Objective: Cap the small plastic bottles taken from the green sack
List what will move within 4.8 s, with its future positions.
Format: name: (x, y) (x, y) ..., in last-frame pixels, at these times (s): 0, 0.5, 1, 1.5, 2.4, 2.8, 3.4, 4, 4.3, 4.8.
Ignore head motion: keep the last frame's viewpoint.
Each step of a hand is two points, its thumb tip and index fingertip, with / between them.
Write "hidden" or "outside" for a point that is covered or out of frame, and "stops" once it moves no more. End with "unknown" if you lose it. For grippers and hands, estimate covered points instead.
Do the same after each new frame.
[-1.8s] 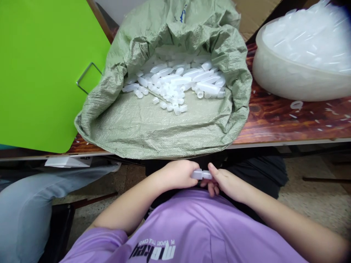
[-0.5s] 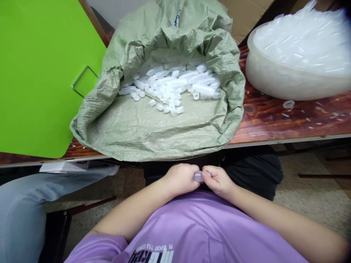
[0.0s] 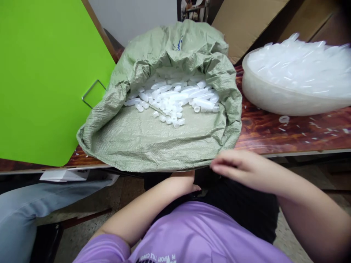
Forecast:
bunch of small translucent bottles: (205, 104) (205, 104) (205, 98) (205, 89) (182, 136) (182, 144) (203, 188) (198, 189) (196, 186) (200, 189)
small white bottle cap: hidden hidden (204, 127) (202, 126) (208, 124) (196, 137) (221, 185) (212, 190) (208, 185) hidden
left hand: (202, 191)/(202, 167) (188, 130)/(190, 130) (203, 109)/(202, 93) (198, 93)/(201, 88) (180, 143)/(181, 133) (182, 148)/(182, 137) (204, 189)/(205, 179) (199, 198)/(198, 187) (200, 195)/(196, 189) (191, 193)/(197, 183)
right hand: (214, 167)/(212, 169) (184, 124)/(183, 119) (202, 130)/(199, 125) (198, 131)/(196, 124) (205, 129)/(203, 120) (198, 142)/(191, 136) (218, 175)/(219, 183) (209, 183)/(211, 191) (205, 186)/(205, 186) (200, 174)/(200, 185)

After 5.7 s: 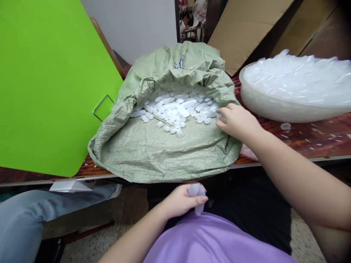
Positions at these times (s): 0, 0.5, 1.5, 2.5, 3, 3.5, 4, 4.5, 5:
bunch of small translucent bottles: (197, 196) (203, 188) (202, 186) (200, 187) (199, 187) (204, 190) (207, 188) (206, 185) (204, 186)
small white bottle cap: (220, 116) (211, 191) (212, 186) hidden hidden hidden hidden hidden hidden
small white bottle cap: hidden hidden hidden hidden (203, 122) (231, 199) (216, 192) (216, 187) (213, 189)
left hand: (209, 198)/(205, 195) (206, 177)/(206, 184) (204, 178)/(202, 181) (200, 176)/(199, 175) (208, 186)/(206, 200) (205, 180)/(206, 181) (211, 185)/(210, 187) (210, 184)/(209, 182) (205, 183)/(204, 184)
right hand: (217, 120)/(218, 114) (218, 201)/(211, 194) (214, 187)/(211, 190) (216, 191)/(215, 183) (198, 126)/(204, 120) (229, 204)/(216, 192) (226, 201)/(216, 198) (221, 197)/(219, 185) (216, 190)/(213, 188)

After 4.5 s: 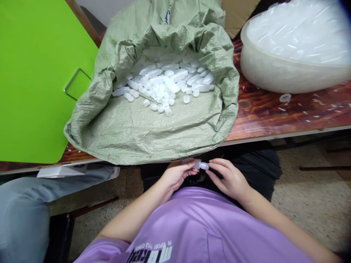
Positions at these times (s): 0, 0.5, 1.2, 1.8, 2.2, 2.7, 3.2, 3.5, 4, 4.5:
bunch of small translucent bottles: (194, 164) (192, 165) (196, 189) (195, 179) (196, 169) hidden hidden hidden hidden hidden
small white bottle cap: (205, 166) (201, 168) (203, 183) hidden hidden hidden hidden hidden hidden hidden
left hand: (198, 163)/(198, 161) (194, 162)/(193, 164) (209, 191)/(200, 195) (194, 183)/(195, 181) (194, 173)/(197, 168) (197, 189)/(201, 167) (161, 73)/(158, 75) (183, 76)/(173, 62) (173, 84)/(177, 70) (174, 85)/(181, 71)
right hand: (208, 174)/(207, 164) (204, 168)/(202, 166) (203, 175)/(208, 184) (195, 167)/(201, 181) (197, 160)/(196, 169) (192, 143)/(194, 145) (169, 115)/(165, 110) (182, 117)/(177, 111) stops

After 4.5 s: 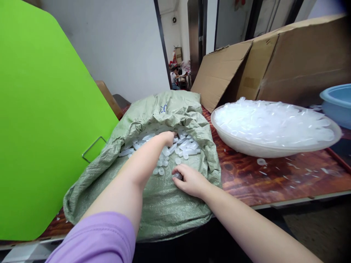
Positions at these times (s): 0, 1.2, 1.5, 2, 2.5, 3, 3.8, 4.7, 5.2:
handful of small translucent bottles: hidden (148, 187) (159, 229) (161, 257) (166, 259) outside outside (148, 261) (153, 248)
small white bottle cap: (177, 175) (183, 166) (175, 214) (184, 238) (196, 236) (195, 248) (189, 252) (167, 244) (170, 235)
left hand: (172, 147)/(178, 136) (147, 190)/(151, 169) (151, 231)/(167, 201) outside/(168, 226) outside/(172, 235) outside/(174, 245) outside/(174, 243) outside/(156, 230) (145, 253)/(159, 227)
right hand: (174, 179)/(173, 176) (180, 169)/(178, 162) (174, 224)/(167, 208) (200, 250)/(181, 242) (196, 243)/(193, 232) (193, 243)/(198, 260) (183, 249)/outside (179, 169)/(179, 161) (184, 254)/(180, 226)

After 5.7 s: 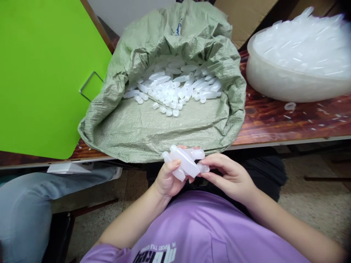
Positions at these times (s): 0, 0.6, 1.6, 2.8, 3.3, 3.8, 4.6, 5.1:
handful of small translucent bottles: (184, 161) (187, 162) (187, 161) (193, 181) (195, 187) (207, 188) stops
small white bottle cap: (203, 99) (203, 99) (203, 99) (203, 99) (204, 134) (206, 176) (202, 184) (201, 181)
left hand: (180, 160)/(186, 146) (185, 157)/(189, 151) (188, 160)/(188, 152) (202, 194)/(203, 178) (198, 197)/(201, 187) (206, 201)/(206, 195) stops
right hand: (204, 175)/(200, 165) (205, 166)/(206, 180) (207, 169)/(207, 178) (215, 111)/(217, 111) (203, 117)/(201, 111) (208, 182)/(199, 171) (222, 196)/(211, 191) (217, 197)/(207, 181)

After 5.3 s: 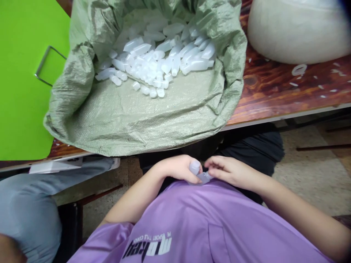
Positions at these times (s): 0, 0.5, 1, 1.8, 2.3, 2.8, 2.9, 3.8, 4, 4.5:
handful of small translucent bottles: (199, 172) (200, 174) (201, 177) (189, 159) (196, 147) (196, 146) (196, 149) (198, 153) (201, 154) (196, 162)
left hand: (199, 183)/(202, 177) (201, 186)/(201, 179) (202, 188)/(198, 180) (194, 166)/(195, 158) (201, 145)/(200, 146) (201, 147)/(200, 141) (199, 150)/(198, 146) (189, 152)/(190, 154) (194, 153)/(192, 153) (204, 169)/(201, 167)
right hand: (210, 174)/(207, 172) (209, 175)/(209, 178) (213, 180)/(208, 177) (211, 141)/(210, 136) (196, 151)/(196, 146) (202, 148)/(201, 147) (203, 149)/(203, 149) (204, 155)/(203, 157) (207, 145)/(205, 146) (276, 98)/(288, 77)

